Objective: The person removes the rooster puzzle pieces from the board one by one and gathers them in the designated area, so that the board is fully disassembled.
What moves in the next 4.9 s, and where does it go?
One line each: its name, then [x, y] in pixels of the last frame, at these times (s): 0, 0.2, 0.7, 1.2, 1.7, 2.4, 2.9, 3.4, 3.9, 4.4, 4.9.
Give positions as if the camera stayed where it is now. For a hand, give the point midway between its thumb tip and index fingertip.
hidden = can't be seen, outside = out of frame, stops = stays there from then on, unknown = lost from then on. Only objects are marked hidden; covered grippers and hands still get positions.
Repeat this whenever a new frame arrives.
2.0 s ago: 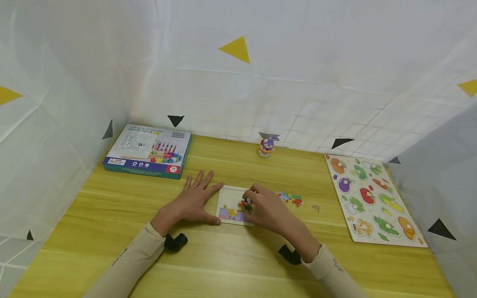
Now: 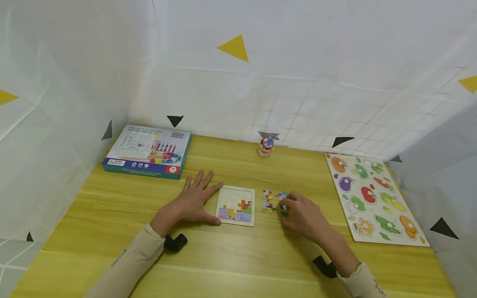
right hand: [286, 215] [286, 215] [287, 215] [282, 210] [266, 205] [252, 204] [247, 207] [248, 207] [249, 208] [249, 206] [256, 207]

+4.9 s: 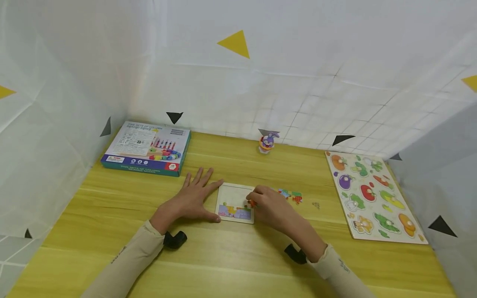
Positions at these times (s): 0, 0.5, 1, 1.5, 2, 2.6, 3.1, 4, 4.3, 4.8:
orange-red puzzle piece: [252, 202] [267, 204] [278, 205] [292, 209] [297, 210] stops
right hand: [256, 205] [271, 208] [283, 210] [295, 213] [302, 216] [302, 215] [283, 210] [238, 208] [232, 208] [226, 209]

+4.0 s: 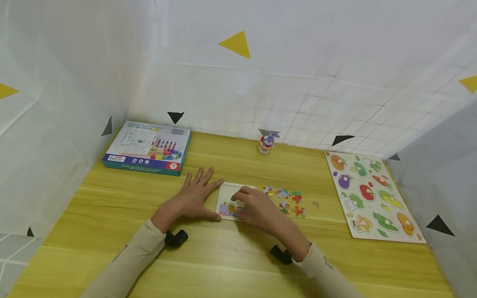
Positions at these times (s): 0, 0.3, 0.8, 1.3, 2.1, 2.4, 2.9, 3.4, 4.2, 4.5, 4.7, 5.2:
purple corner puzzle piece: [224, 209] [224, 209] [223, 209] [223, 209] [225, 208] [227, 207] [237, 212] [249, 216] [267, 219] stops
right hand: [239, 207] [233, 207] [227, 208] [225, 210] [226, 210] [227, 207] [237, 214] [250, 217] [269, 221] [270, 223] [270, 223] [268, 219]

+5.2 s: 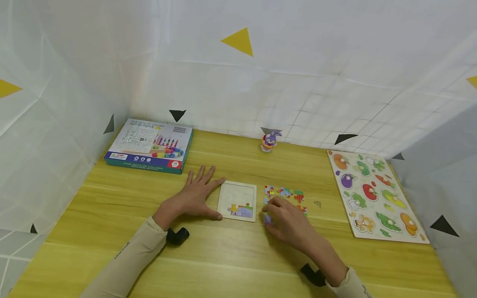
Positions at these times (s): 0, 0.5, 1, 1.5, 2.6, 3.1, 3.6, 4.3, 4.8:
yellow and purple puzzle piece: [235, 209] [235, 209] [235, 209] [234, 209] [235, 210] [240, 208] [253, 211] [275, 217] [285, 220]
right hand: [269, 219] [257, 214] [242, 212] [236, 212] [236, 213] [240, 211] [256, 215] [275, 221] [286, 223]

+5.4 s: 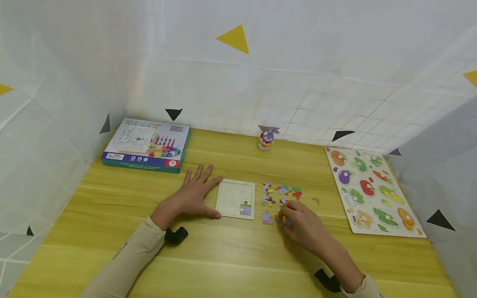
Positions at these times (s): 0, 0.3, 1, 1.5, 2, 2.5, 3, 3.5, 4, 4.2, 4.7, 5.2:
purple and green puzzle piece: [245, 209] [245, 209] [245, 209] [245, 209] [245, 210] [246, 211] [246, 210] [256, 216] [271, 219] [277, 219] [291, 222] [302, 223]
right hand: [288, 223] [287, 224] [269, 213] [256, 210] [248, 212] [246, 212] [248, 211] [257, 217] [274, 221] [280, 220] [293, 224] [304, 225]

